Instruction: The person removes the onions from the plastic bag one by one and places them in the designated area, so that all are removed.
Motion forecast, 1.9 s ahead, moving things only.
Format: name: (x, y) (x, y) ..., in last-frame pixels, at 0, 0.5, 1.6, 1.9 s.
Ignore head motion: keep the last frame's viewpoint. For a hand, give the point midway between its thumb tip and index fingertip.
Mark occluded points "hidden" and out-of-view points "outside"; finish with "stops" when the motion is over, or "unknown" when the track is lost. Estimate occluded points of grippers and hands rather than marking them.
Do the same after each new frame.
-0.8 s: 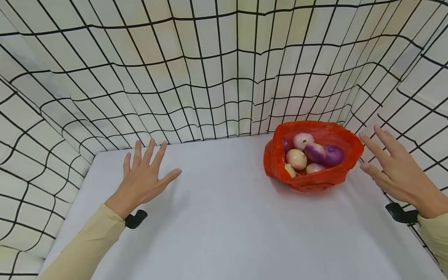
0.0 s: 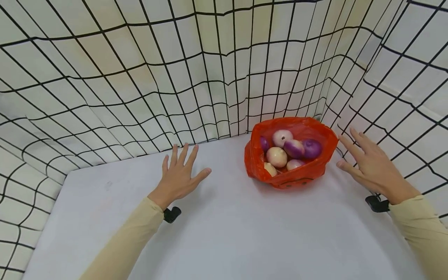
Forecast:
small violet onion: (311, 149) (311, 149) (306, 148) (299, 149)
left hand: (195, 157) (225, 147) (251, 153) (244, 157)
right hand: (328, 149) (329, 148) (310, 146) (304, 147)

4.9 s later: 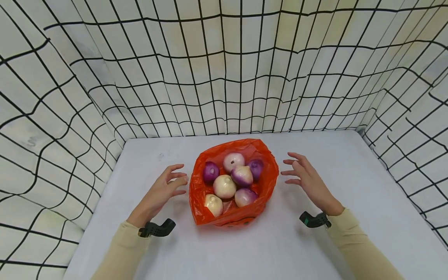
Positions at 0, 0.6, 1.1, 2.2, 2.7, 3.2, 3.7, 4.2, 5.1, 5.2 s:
large purple onion: (242, 176) (242, 176) (242, 176) (242, 176) (241, 175) (242, 175) (244, 172) (255, 162) (287, 147) (288, 146)
left hand: (179, 171) (185, 166) (190, 168) (192, 170) stops
right hand: (278, 157) (267, 142) (236, 175) (235, 177) (235, 177) (236, 177) (240, 172) (254, 161) (285, 146) (286, 146)

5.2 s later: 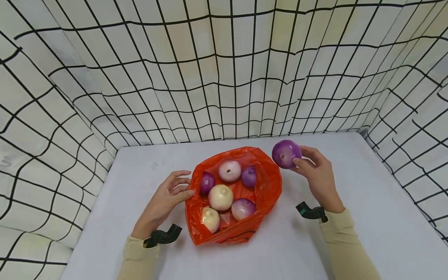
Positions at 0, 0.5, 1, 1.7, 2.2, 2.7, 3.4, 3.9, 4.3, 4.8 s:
large purple onion: (286, 154) (288, 155) (288, 159) (286, 165) stops
right hand: (285, 153) (286, 154) (285, 157) (283, 163) (284, 163) (292, 160) (294, 152) (273, 155) (255, 163) (225, 184)

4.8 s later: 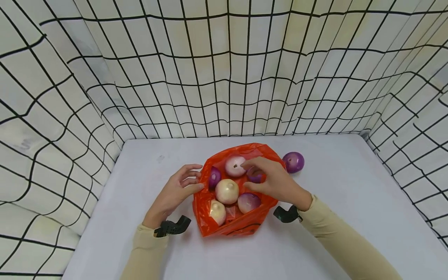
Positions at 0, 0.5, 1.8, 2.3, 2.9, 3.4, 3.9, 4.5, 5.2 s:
white and lilac onion: (249, 203) (249, 203) (252, 206) (253, 205) (253, 205) (253, 203) (255, 197) (264, 189) (283, 175)
right hand: (234, 177) (232, 195) (243, 203) (243, 205) (243, 204) (244, 202) (249, 196) (258, 188) (277, 174)

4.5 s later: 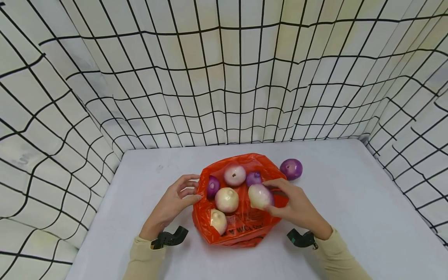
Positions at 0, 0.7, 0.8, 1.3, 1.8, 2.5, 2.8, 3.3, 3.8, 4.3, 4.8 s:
white and lilac onion: (260, 197) (279, 182) (281, 181) (294, 174) (303, 178) (301, 185) (300, 187) (298, 189) stops
right hand: (254, 196) (273, 182) (275, 180) (288, 174) (297, 176) (294, 184) (292, 186) (289, 188) (288, 189) (292, 187) (291, 179)

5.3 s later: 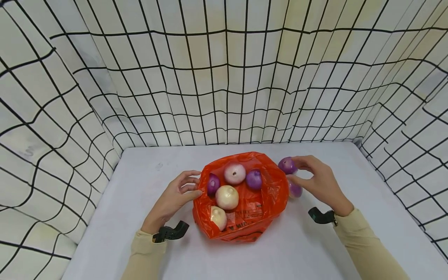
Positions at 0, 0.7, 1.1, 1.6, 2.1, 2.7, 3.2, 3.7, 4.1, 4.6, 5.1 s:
small violet onion: (254, 180) (254, 180) (254, 180) (254, 180) (254, 180) (255, 181) (254, 182) (253, 182) (253, 179) (256, 176) (261, 172)
right hand: (281, 169) (254, 163) (245, 166) (242, 172) (245, 173) (243, 179) (243, 181) (243, 180) (245, 178) (249, 175) (257, 169)

